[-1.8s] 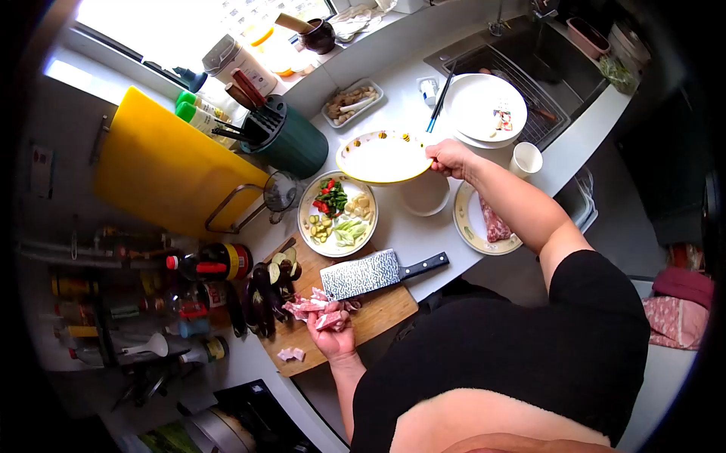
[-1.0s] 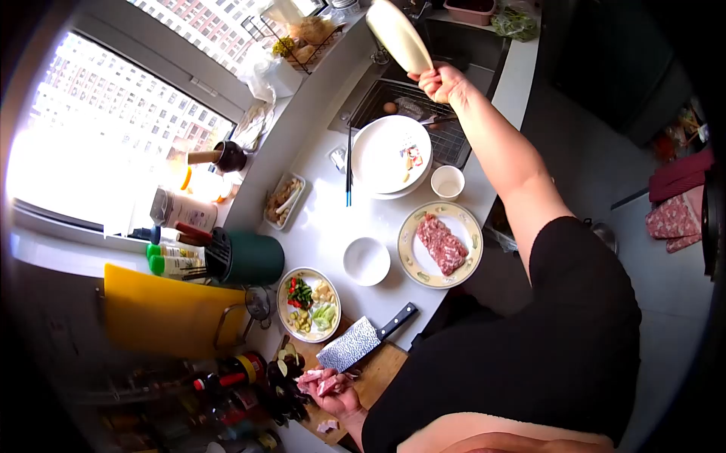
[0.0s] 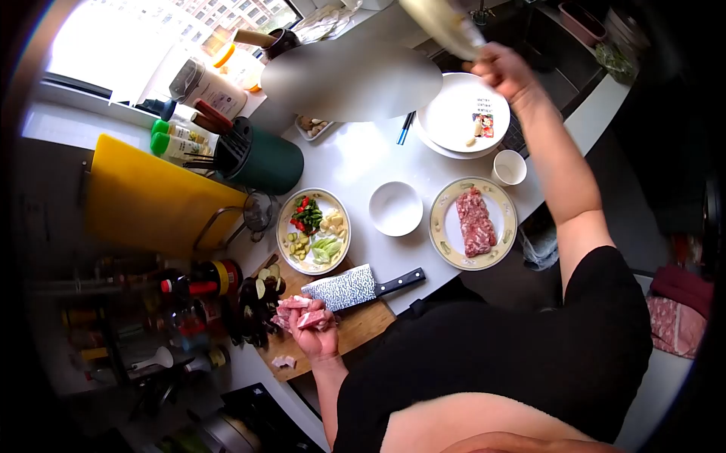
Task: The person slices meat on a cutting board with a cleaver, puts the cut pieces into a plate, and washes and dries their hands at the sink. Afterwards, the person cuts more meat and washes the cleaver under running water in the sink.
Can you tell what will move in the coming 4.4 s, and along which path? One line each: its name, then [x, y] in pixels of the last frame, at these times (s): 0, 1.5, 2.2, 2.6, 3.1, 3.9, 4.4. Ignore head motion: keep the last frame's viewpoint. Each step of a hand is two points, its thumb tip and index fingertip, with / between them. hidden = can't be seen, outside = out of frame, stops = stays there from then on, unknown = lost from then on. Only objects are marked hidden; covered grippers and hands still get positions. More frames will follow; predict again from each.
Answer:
yellow-rimmed white plate: [442, 23] [361, 152] [356, 150] stops
cleaver with black handle: [353, 288] [353, 288] [353, 288] [347, 289] [351, 280] [349, 306] [355, 318]
handful of lean pork pieces: [309, 315] [339, 158] stops
left hand: [291, 307]/[300, 298] [336, 145]/[334, 141] [322, 146]/[316, 136] [261, 285]/[256, 273] [312, 344]/[307, 339] [313, 337]/[310, 338] [308, 339]/[310, 340]
right hand: [475, 49]/[479, 55] [389, 156]/[390, 162] [384, 152]/[384, 143] [371, 292]/[364, 278] [380, 301]/[365, 287] [366, 331]/[367, 325] [373, 336]/[371, 328]

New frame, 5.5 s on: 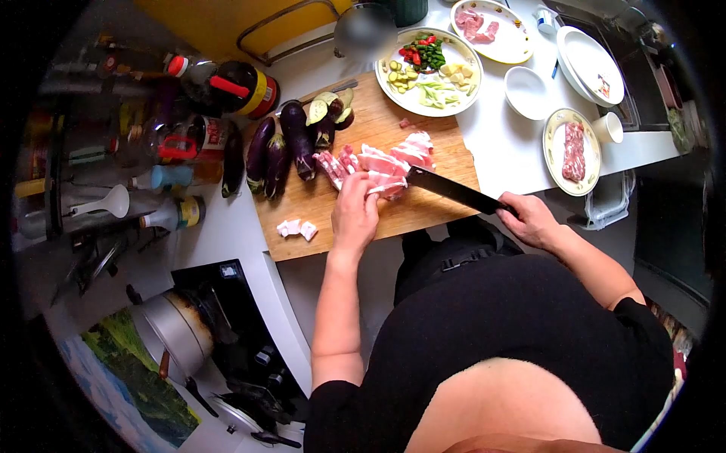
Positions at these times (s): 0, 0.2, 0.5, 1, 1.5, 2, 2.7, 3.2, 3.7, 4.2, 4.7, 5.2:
cleaver with black handle: [458, 193] [474, 183] [464, 192] [440, 197] [418, 204] [408, 206] [407, 208] [388, 204] [426, 196] [433, 196] [461, 157] [429, 203]
raw pork slice: [383, 188] [391, 188] [393, 192] [395, 199] [397, 199] [396, 200] [397, 198] [391, 195] [391, 198] [393, 197] [400, 203] [395, 204]
left hand: [373, 194]/[371, 186] [382, 193]/[379, 182] [386, 203]/[378, 190] [398, 205]/[384, 197] [392, 208]/[383, 211] [388, 212]/[379, 219] [386, 212]/[378, 217] [372, 221]/[360, 218] [399, 210]/[380, 200] [400, 193]/[396, 192] [400, 202]/[396, 196] [397, 203]/[395, 204]
right hand: [501, 214]/[500, 207] [514, 213]/[514, 208] [509, 218]/[505, 210] [486, 217]/[484, 207] [463, 221]/[463, 210] [450, 227]/[456, 217] [443, 228]/[450, 218] [425, 225]/[426, 214] [468, 220]/[472, 211] [479, 216]/[481, 208] [514, 190]/[514, 184] [482, 213]/[485, 206]

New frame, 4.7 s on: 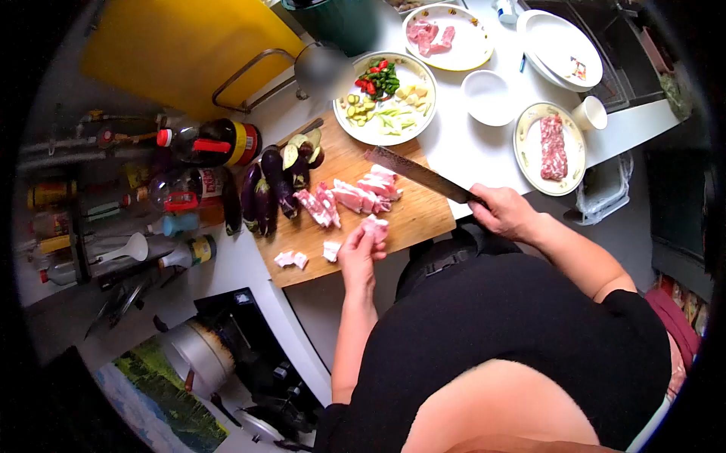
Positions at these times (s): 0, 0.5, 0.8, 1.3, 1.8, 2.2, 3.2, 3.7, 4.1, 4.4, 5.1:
cleaver with black handle: [427, 178] [398, 226] [394, 226] [384, 231] [410, 221] [447, 186] [384, 208] [360, 235] [380, 216] [386, 212] [369, 211]
raw pork slice: [374, 229] [371, 230] [371, 233] [371, 229] [372, 230] [387, 173] hidden hidden hidden hidden hidden
stack of pork belly slices: [319, 205] [319, 205] [319, 205] [319, 205] [319, 205] [319, 205] [319, 205] [319, 205] [316, 204] [317, 204] [339, 223]
white chunk of pork fat: [331, 250] [331, 250] [331, 250] [331, 250] [331, 250] [331, 250] [331, 250] [312, 248] [291, 246] stops
left hand: [370, 231]/[368, 224] [369, 231]/[369, 231] [372, 231]/[376, 231] [371, 233]/[370, 232] [371, 231]/[377, 230] [395, 177]/[394, 170] [335, 268]/[321, 265] [318, 253]/[300, 248] [328, 225]/[296, 219] [338, 219]/[296, 211] [322, 241]/[318, 231]
right hand: [473, 208]/[473, 201] [444, 234]/[448, 226] [437, 233]/[444, 226] [427, 241]/[431, 231] [452, 231]/[455, 224] [490, 209]/[492, 205] [435, 219]/[441, 212] [401, 248]/[409, 241] [417, 241]/[428, 236] [428, 239]/[436, 234] [407, 232]/[418, 228]

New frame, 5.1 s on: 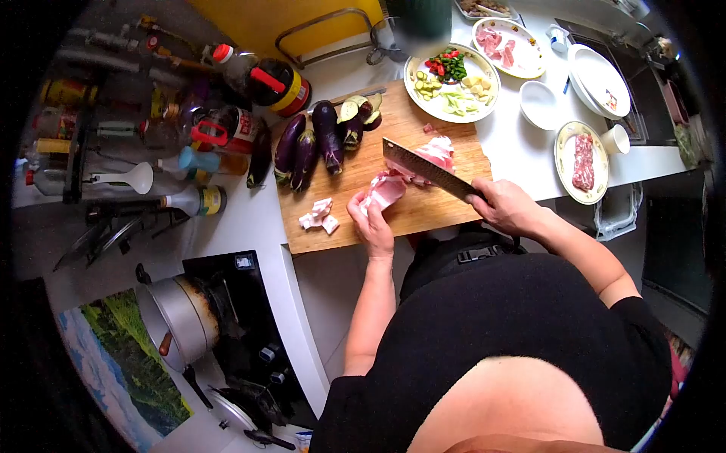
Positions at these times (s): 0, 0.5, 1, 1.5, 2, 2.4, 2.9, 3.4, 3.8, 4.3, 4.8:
cleaver with black handle: [434, 173] [411, 187] [408, 185] [385, 202] [382, 205] [383, 205] [383, 204] [379, 203] [369, 200] [369, 187] [391, 179]
left hand: [369, 201]/[363, 192] [369, 199]/[353, 191] [361, 217]/[348, 204] [367, 213]/[359, 210] [380, 222]/[357, 213] [377, 213]/[364, 210] [376, 212]/[364, 209] [376, 215]/[370, 210] [377, 219]/[369, 216] [361, 218]/[349, 209] [380, 211]/[368, 189]
right hand: [471, 199]/[479, 198] [445, 210]/[452, 207] [444, 208]/[451, 201] [431, 225]/[440, 215] [422, 229]/[430, 219] [424, 228]/[430, 219] [422, 223]/[432, 215] [423, 220]/[428, 210] [402, 213]/[408, 207] [407, 211]/[409, 204] [434, 211]/[434, 203]

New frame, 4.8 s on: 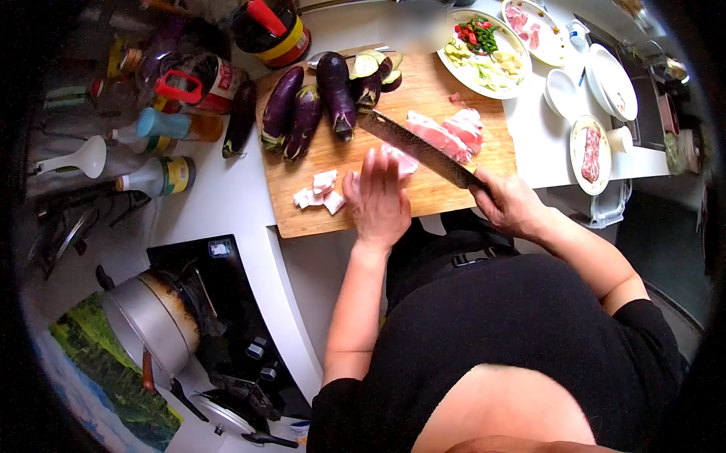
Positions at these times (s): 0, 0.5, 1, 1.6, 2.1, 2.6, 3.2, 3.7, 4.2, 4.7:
cleaver with black handle: [425, 153] [451, 154] [454, 157] [441, 173] [430, 166] [404, 147] [459, 152] [483, 203] [495, 189] [604, 110]
stack of pork belly slices: [399, 160] [409, 161] [418, 164] [417, 163] [412, 166] [417, 163] [419, 165] [419, 168] [443, 135] [550, 26]
left hand: [403, 190]/[393, 162] [417, 192]/[393, 152] [427, 187]/[400, 153] [426, 184]/[425, 173] [421, 186]/[421, 177] [418, 188]/[419, 181] [430, 188]/[422, 172] [443, 177]/[417, 144] [476, 140]/[440, 115] [564, 30]/[544, 11]
right hand: [476, 195]/[477, 186] [495, 191]/[498, 186] [497, 183]/[501, 179] [479, 213]/[488, 205] [467, 206]/[476, 211] [436, 187]/[440, 182] [486, 201]/[486, 198] [501, 225]/[506, 237] [516, 213]/[514, 223] [607, 145]/[604, 153]

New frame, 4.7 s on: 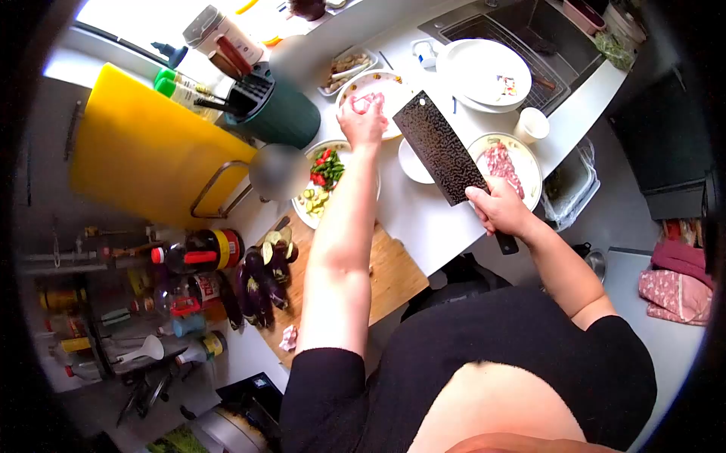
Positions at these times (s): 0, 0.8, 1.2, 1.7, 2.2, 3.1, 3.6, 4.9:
cleaver with black handle: [446, 156] [453, 157] [389, 235] [372, 260] [380, 271] [378, 295] [376, 300] [384, 311]
streaky pork slices: [338, 274] [338, 274] [338, 274] [336, 274] [335, 279] [342, 298] [349, 297] [351, 301]
left hand: [377, 96]/[352, 94] [331, 172]/[325, 164] [348, 299]/[333, 293] [322, 291]/[310, 265] [325, 303]/[323, 292] [344, 306]/[324, 305] [354, 315]/[333, 308] [350, 319]/[333, 310]
right hand: [468, 192]/[472, 201] [481, 191]/[481, 197] [431, 250]/[437, 245] [411, 275]/[419, 269] [419, 290]/[427, 285] [419, 311]/[422, 302] [413, 312]/[418, 304] [421, 331]/[429, 324]

